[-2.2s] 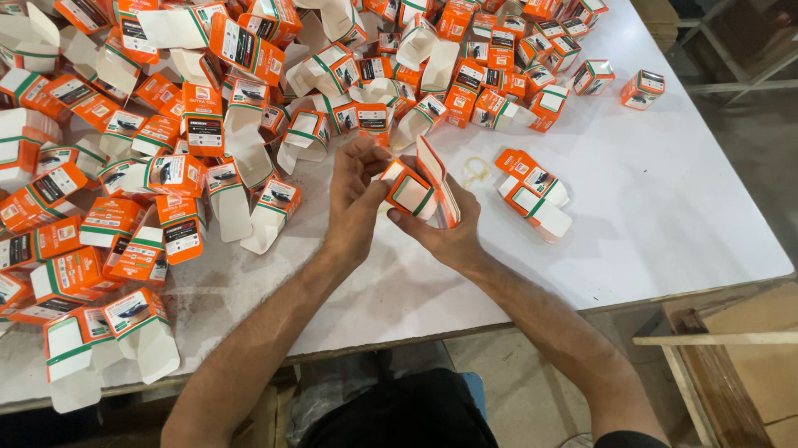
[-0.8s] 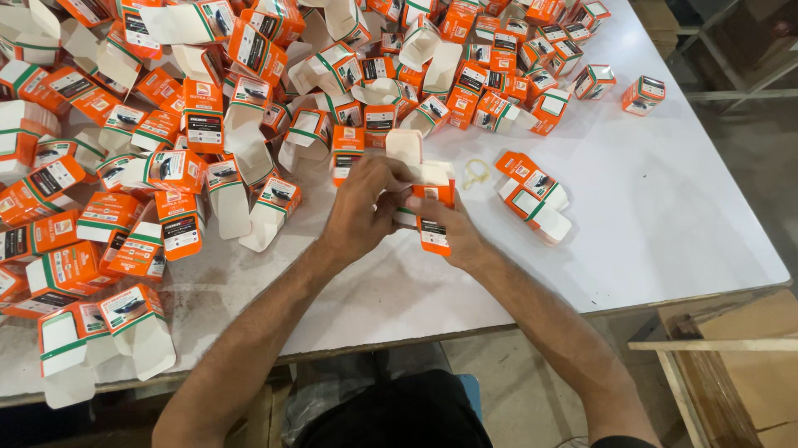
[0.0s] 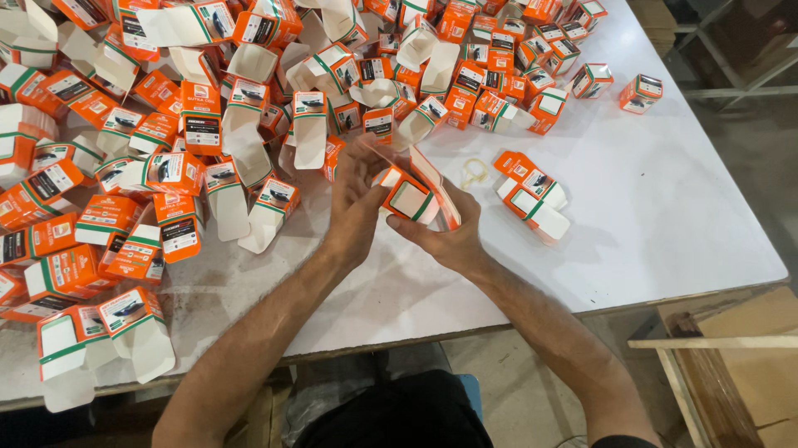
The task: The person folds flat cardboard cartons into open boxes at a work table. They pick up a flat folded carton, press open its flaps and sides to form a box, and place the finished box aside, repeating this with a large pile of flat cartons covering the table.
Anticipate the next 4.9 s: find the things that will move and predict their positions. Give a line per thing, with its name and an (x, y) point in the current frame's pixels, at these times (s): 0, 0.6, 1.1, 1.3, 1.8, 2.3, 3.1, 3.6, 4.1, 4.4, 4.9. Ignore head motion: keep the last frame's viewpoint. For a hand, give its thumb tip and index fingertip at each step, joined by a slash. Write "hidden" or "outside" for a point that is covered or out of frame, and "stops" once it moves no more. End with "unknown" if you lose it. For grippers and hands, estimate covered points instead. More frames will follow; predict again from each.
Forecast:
thin stack of flat orange cartons: (436, 187) (450, 164) (429, 175) (422, 194) (451, 167) (437, 175) (446, 169) (450, 174) (435, 174) (424, 198) hidden
orange and white carton: (408, 195) (417, 203) (252, 35) (256, 59) stops
orange and white carton: hidden hidden hidden hidden (412, 189) (407, 191) (409, 196) (420, 202) (206, 29) hidden hidden
left hand: (389, 186)/(377, 144) (395, 188)/(401, 182) (386, 174)/(377, 132) (403, 197)/(400, 174) (392, 179)/(375, 149) (384, 191)/(378, 148) (400, 188)/(397, 168) (408, 197)/(401, 186) (370, 160)/(350, 120) (396, 200)/(402, 185) (389, 186)/(386, 164)
right hand: (395, 221)/(409, 163) (423, 189)/(425, 158) (406, 204)/(401, 167) (406, 208)/(392, 188) (412, 199)/(416, 162) (395, 220)/(400, 173) (419, 194)/(419, 163) (419, 196)/(422, 167) (414, 196)/(406, 166) (415, 198)/(393, 190) (408, 200)/(410, 158)

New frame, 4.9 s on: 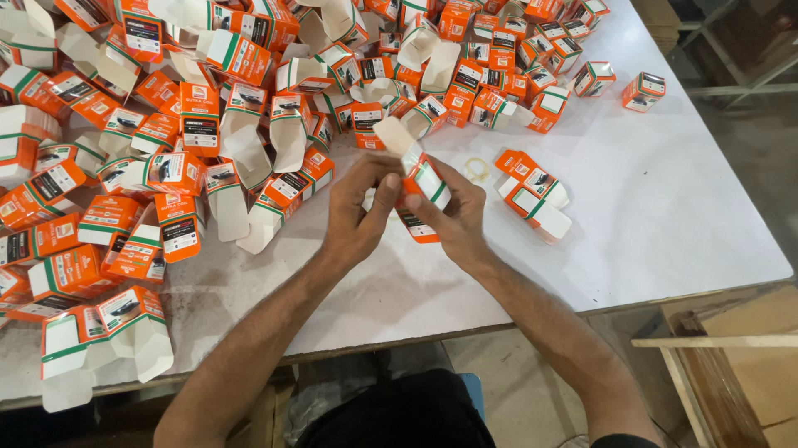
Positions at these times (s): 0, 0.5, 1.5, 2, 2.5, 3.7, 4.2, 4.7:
thick stack of flat orange cartons: (534, 194) (534, 194) (534, 194) (527, 181) (457, 184) (410, 218) (450, 208) (431, 188)
orange and white carton: (420, 195) (413, 201) (419, 202) (178, 21) hidden hidden hidden hidden
left hand: (391, 186)/(388, 163) (385, 192)/(404, 176) (401, 191)/(410, 188) (316, 144)/(284, 101) (442, 203)/(436, 184) (327, 138)/(323, 140) (420, 183)/(410, 151) (392, 182)/(389, 148)
right hand: (410, 199)/(412, 158) (415, 201)/(408, 162) (424, 195)/(416, 162) (469, 208)/(530, 146) (490, 161)/(442, 140) (425, 239)/(410, 196) (458, 198)/(418, 180) (418, 211)/(408, 184)

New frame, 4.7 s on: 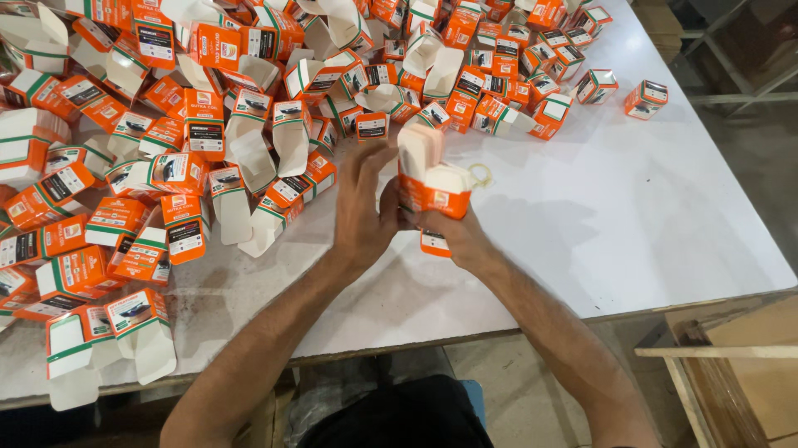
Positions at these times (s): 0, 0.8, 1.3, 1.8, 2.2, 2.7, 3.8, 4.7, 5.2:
thick stack of flat orange cartons: (434, 193) (430, 187) (448, 179) (435, 192) (453, 169) (452, 180) (462, 172) (459, 176) (433, 194)
orange and white carton: hidden hidden hidden hidden hidden hidden (427, 190) (425, 188) (117, 47)
left hand: (394, 187)/(392, 153) (415, 207)/(412, 173) (403, 194)/(401, 166) (402, 180)/(407, 187) (407, 192)/(406, 179) (420, 194)/(413, 193) (409, 186)/(406, 185) (417, 194)/(407, 188) (415, 193)/(416, 169)
right hand: (420, 216)/(410, 189) (418, 220)/(400, 194) (434, 206)/(413, 181) (400, 221)/(427, 159) (428, 198)/(422, 171) (412, 213)/(434, 163) (425, 206)/(435, 162) (411, 208)/(433, 162) (427, 207)/(408, 190)

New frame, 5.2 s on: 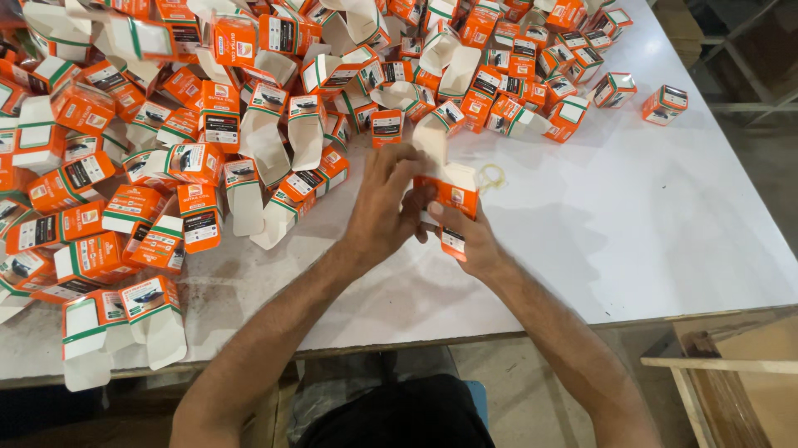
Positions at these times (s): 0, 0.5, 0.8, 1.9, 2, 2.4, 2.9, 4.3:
thick stack of flat orange cartons: (445, 193) (473, 169) (453, 189) (448, 194) (446, 197) (456, 181) (453, 188) (458, 171)
orange and white carton: hidden (431, 188) (422, 197) (149, 6) hidden hidden hidden hidden
left hand: (427, 192)/(428, 168) (418, 191)/(410, 166) (408, 185)/(398, 158) (424, 182)/(415, 144) (425, 195)/(429, 172) (417, 198)/(414, 161) (413, 190)/(399, 149) (416, 190)/(409, 177)
right hand: (438, 206)/(419, 188) (433, 206)/(441, 165) (411, 225)/(436, 171) (431, 213)/(418, 178) (433, 206)/(415, 182) (433, 208)/(430, 174) (410, 226)/(434, 167) (452, 203)/(420, 185)

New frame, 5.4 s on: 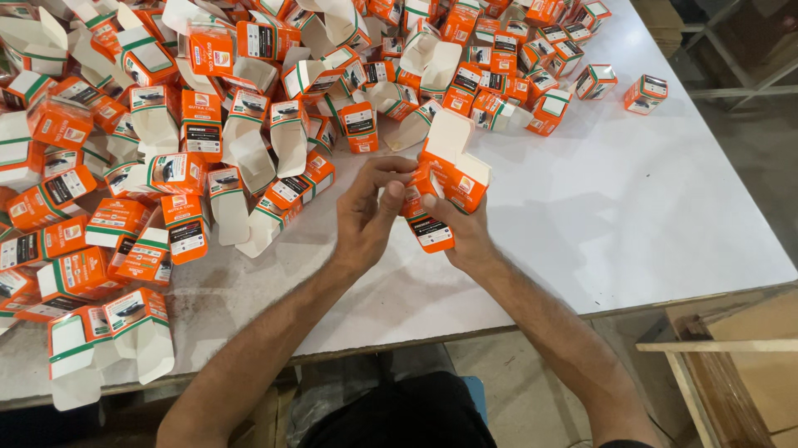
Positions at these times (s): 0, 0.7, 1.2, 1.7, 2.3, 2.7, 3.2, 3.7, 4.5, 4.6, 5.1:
thick stack of flat orange cartons: (454, 168) (430, 197) (452, 170) (452, 164) (451, 169) (433, 189) (446, 177) (444, 180) (457, 171) (449, 170) (447, 167)
orange and white carton: hidden hidden hidden hidden hidden hidden (416, 194) (413, 192) (348, 126) (244, 48) (196, 136)
left hand: (398, 186)/(407, 183) (416, 195)/(414, 179) (403, 189)/(401, 178) (401, 185)/(402, 168) (408, 188)/(399, 184) (417, 193)/(411, 155) (402, 196)/(396, 163) (393, 184)/(387, 156) (368, 158)/(351, 147) (352, 162)/(339, 132) (397, 185)/(390, 167)
right hand: (428, 200)/(428, 162) (418, 211)/(400, 189) (416, 206)/(420, 176) (426, 202)/(428, 166) (410, 210)/(427, 161) (413, 214)/(399, 179) (418, 210)/(416, 177) (407, 214)/(413, 176) (410, 208)/(436, 153) (416, 202)/(419, 163) (443, 197)/(416, 178)

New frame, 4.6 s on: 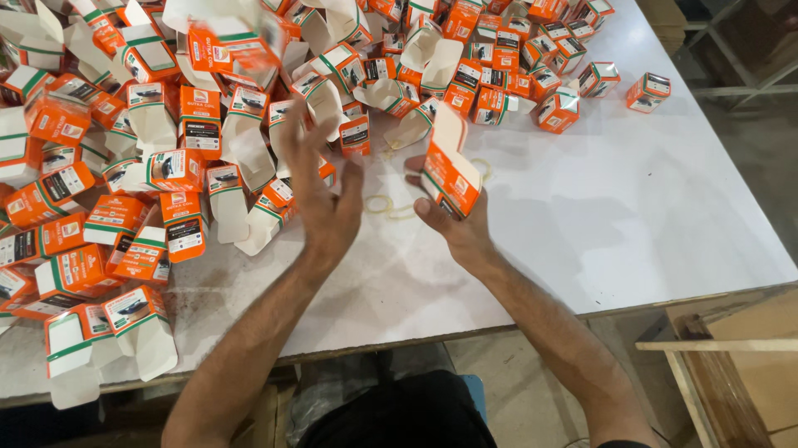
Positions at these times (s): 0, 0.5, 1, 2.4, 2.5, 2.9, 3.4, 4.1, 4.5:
thick stack of flat orange cartons: (450, 168) (448, 165) (433, 195) (456, 175) (458, 172) (426, 190) hidden hidden hidden
orange and white carton: (243, 44) (195, 133) stops
orange and white carton: hidden (427, 193) (413, 194) (429, 186) (398, 163) hidden hidden hidden hidden
left hand: (352, 159)/(339, 129) (397, 183)/(390, 165) (390, 166)/(395, 167) (409, 188)/(404, 182) (380, 163)/(370, 154) (411, 203)/(409, 171) (403, 196)/(387, 159) (400, 186)/(399, 176) (436, 196)/(416, 189)
right hand: (416, 200)/(420, 161) (444, 195)/(417, 176) (405, 219)/(426, 164) (411, 206)/(431, 157) (407, 211)/(435, 148) (414, 214)/(396, 201) (422, 204)/(417, 165) (424, 208)/(423, 165) (424, 208)/(444, 158)

